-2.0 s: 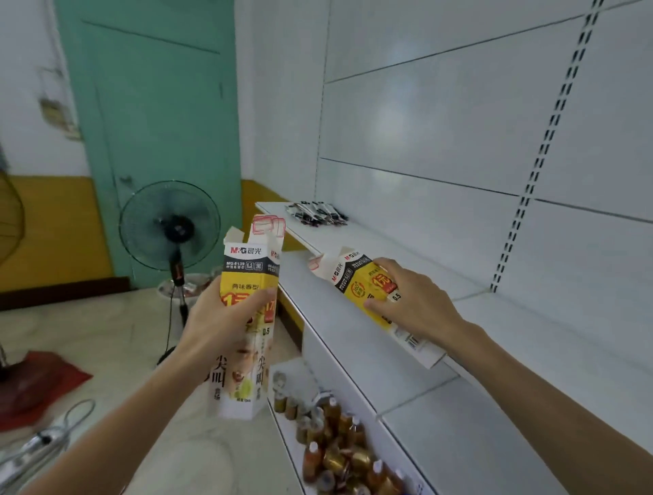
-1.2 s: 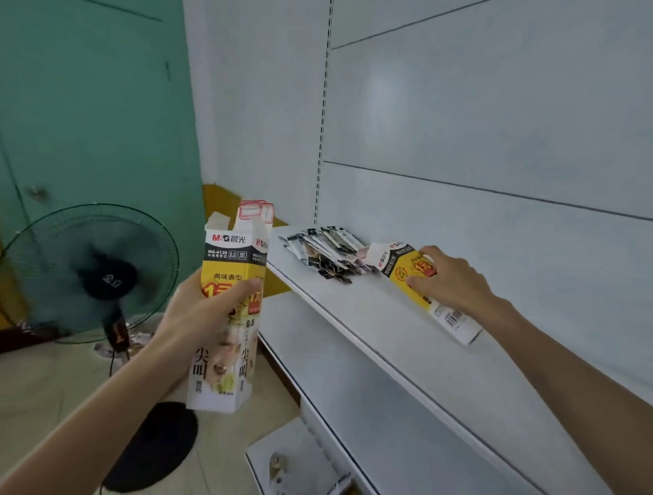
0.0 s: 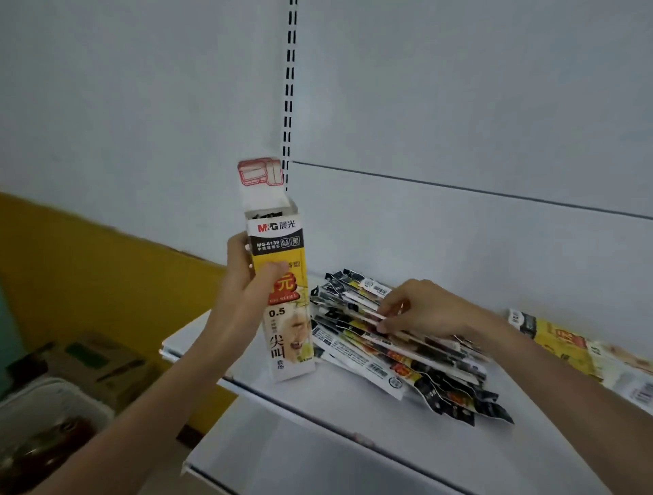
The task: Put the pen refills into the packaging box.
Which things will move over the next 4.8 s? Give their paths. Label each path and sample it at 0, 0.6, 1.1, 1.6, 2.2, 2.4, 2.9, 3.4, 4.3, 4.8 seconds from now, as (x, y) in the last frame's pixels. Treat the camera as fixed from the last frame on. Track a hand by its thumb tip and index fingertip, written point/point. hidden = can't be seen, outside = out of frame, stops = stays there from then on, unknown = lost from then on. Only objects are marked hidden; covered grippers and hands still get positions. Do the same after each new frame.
yellow and white refill box: (283, 296) (271, 278) (262, 281) (255, 280) (270, 293) (270, 294) (270, 292) (271, 292) (262, 286) (260, 286)
bunch of packaged pen refills: (408, 332) (376, 262) (399, 187) (368, 87) (299, 196) (297, 212) (310, 228) hidden hidden hidden
bunch of packaged pen refills: hidden hidden hidden hidden hidden hidden hidden (389, 321) (383, 295) (374, 183)
left hand: (283, 260)/(271, 232) (290, 255)/(284, 179) (291, 233)/(308, 203) (290, 236)/(288, 217) (273, 203)/(281, 213) (272, 208)/(280, 196) (268, 212)/(305, 185) (263, 214)/(299, 207) (269, 220)/(298, 202) (266, 221)/(305, 207)
right hand: (372, 326)/(374, 321) (374, 247)/(361, 255) (374, 174)/(378, 186) (331, 92)/(322, 123) (266, 195)/(287, 198) (279, 223)/(285, 198) (322, 212)/(311, 219) (357, 319)/(363, 297) (368, 290)/(375, 282) (372, 191)/(361, 182)

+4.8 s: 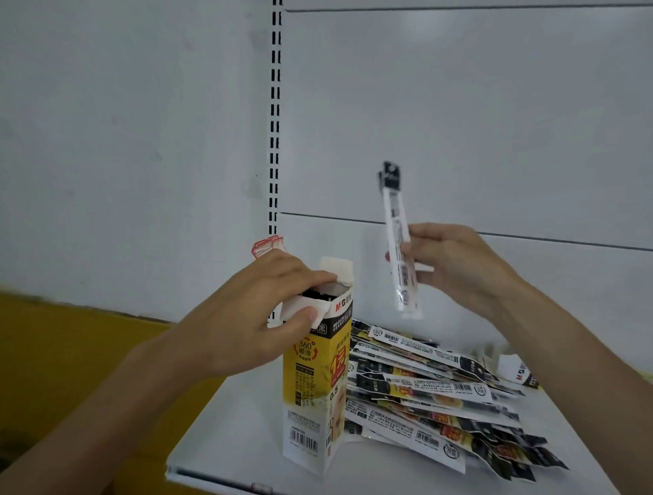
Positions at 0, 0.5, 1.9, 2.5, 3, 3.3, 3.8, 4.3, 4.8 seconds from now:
bunch of packaged pen refills: (398, 240) (368, 208) hidden hidden hidden hidden hidden hidden hidden
bunch of packaged pen refills: hidden hidden (412, 342) (406, 375) (418, 267) (428, 162) (358, 207) (334, 270) hidden
left hand: (317, 303)/(344, 277) (332, 307)/(345, 289) (331, 302)/(348, 290) (330, 303)/(346, 284) (331, 302)/(338, 294) (330, 298)/(336, 294) (328, 303)/(342, 293) (323, 304)/(338, 275) (329, 299)/(337, 268)
right hand: (396, 248)/(384, 239) (353, 228)/(368, 205) (386, 338)/(386, 341) (377, 403)/(384, 382) (394, 241)/(395, 255) (410, 116)/(397, 123) (342, 159)/(323, 184) (329, 228)/(326, 194) (330, 275)/(322, 296)

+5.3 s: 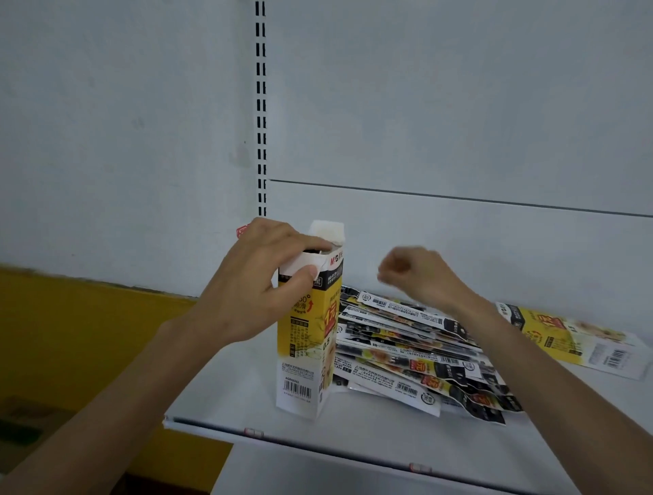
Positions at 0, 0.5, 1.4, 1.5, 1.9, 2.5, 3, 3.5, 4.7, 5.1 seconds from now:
bunch of packaged pen refills: hidden (406, 300) (393, 268) (401, 242) (402, 148) (324, 205) (324, 233) (325, 239) hidden hidden
left hand: (313, 261)/(329, 241) (315, 263)/(327, 253) (317, 263)/(319, 257) (316, 262)/(318, 255) (319, 263)/(323, 254) (310, 265)/(319, 253) (315, 266)/(327, 247) (318, 268)/(333, 253) (324, 264)/(327, 239) (318, 261)/(321, 247)
right hand: (376, 274)/(377, 270) (404, 278)/(382, 286) (387, 262)/(384, 273) (385, 231)/(379, 241) (383, 109)/(374, 111) (299, 203)/(295, 184) (312, 235)/(314, 234) (326, 242)/(334, 261) (374, 293)/(372, 286) (380, 326)/(408, 314)

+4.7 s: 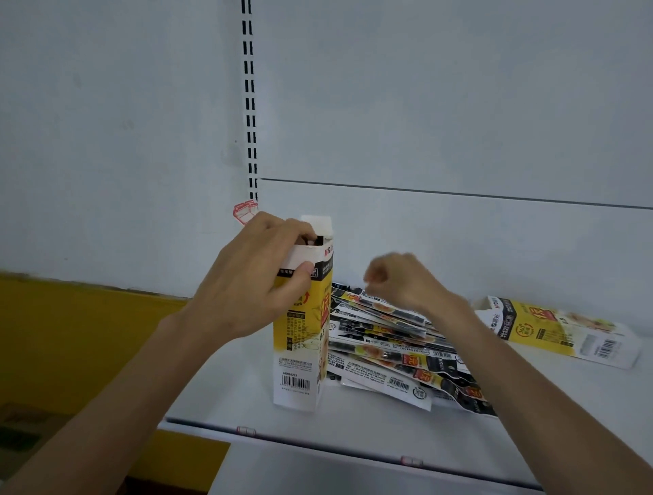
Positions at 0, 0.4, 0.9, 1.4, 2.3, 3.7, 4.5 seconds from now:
bunch of packaged pen refills: hidden (392, 320) (382, 302) (385, 300) (389, 320) (415, 148) (294, 200)
left hand: (311, 260)/(315, 236) (306, 258)/(310, 244) (302, 262)/(307, 250) (304, 261)/(308, 249) (303, 265)/(308, 247) (303, 264)/(310, 247) (305, 265)/(318, 241)
right hand: (366, 289)/(364, 282) (373, 322)/(400, 309) (371, 288)/(358, 273) (375, 302)/(362, 300) (364, 330)/(379, 320) (389, 138)/(386, 147) (285, 192)/(285, 193)

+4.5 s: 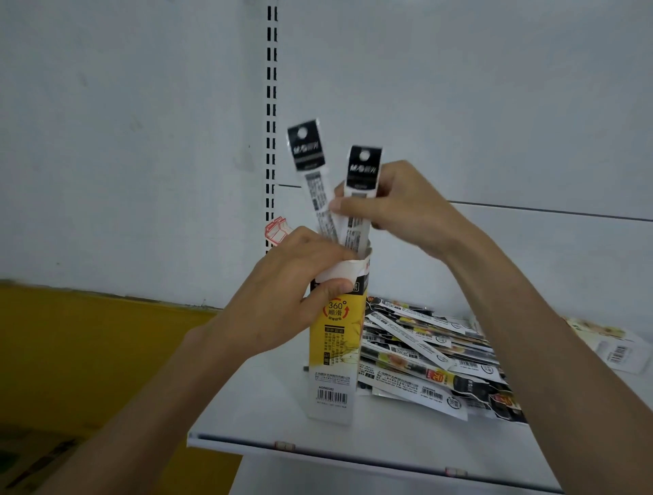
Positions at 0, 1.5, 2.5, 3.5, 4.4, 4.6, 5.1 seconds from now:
bunch of packaged pen refills: hidden hidden (415, 313) (363, 198) (344, 234) (346, 230) hidden
left hand: (355, 275)/(361, 251) (349, 270)/(356, 249) (357, 273)/(347, 260) (359, 274)/(358, 258) (362, 275)/(358, 256) (361, 276)/(362, 256) (368, 280)/(364, 248)
right hand: (329, 201)/(330, 202) (348, 235)/(337, 247) (424, 319)/(414, 309) (346, 214)/(342, 225) (344, 234)/(346, 241) (352, 221)/(338, 212) (360, 241)/(341, 261)

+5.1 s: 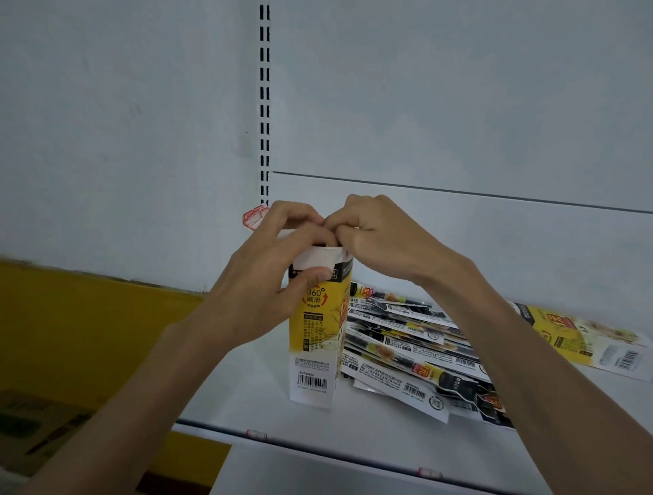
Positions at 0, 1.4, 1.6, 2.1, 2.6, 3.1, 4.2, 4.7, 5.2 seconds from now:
bunch of packaged pen refills: hidden (419, 319) (423, 304) (431, 211) (416, 146) (377, 154) (331, 213) (331, 230) hidden
left hand: (342, 270)/(340, 237) (330, 268)/(326, 231) (335, 264)/(325, 229) (336, 266)/(337, 238) (336, 273)/(343, 242) (328, 275)/(335, 240) (332, 280)/(337, 226) (325, 281)/(342, 235) (330, 278)/(337, 223)
right hand: (341, 230)/(321, 250) (397, 328)/(414, 321) (403, 300)/(412, 310) (401, 214)/(403, 218) (367, 154)/(373, 147) (325, 165)/(349, 180) (318, 232)/(317, 230) (334, 222)/(348, 249) (359, 188)/(344, 218)

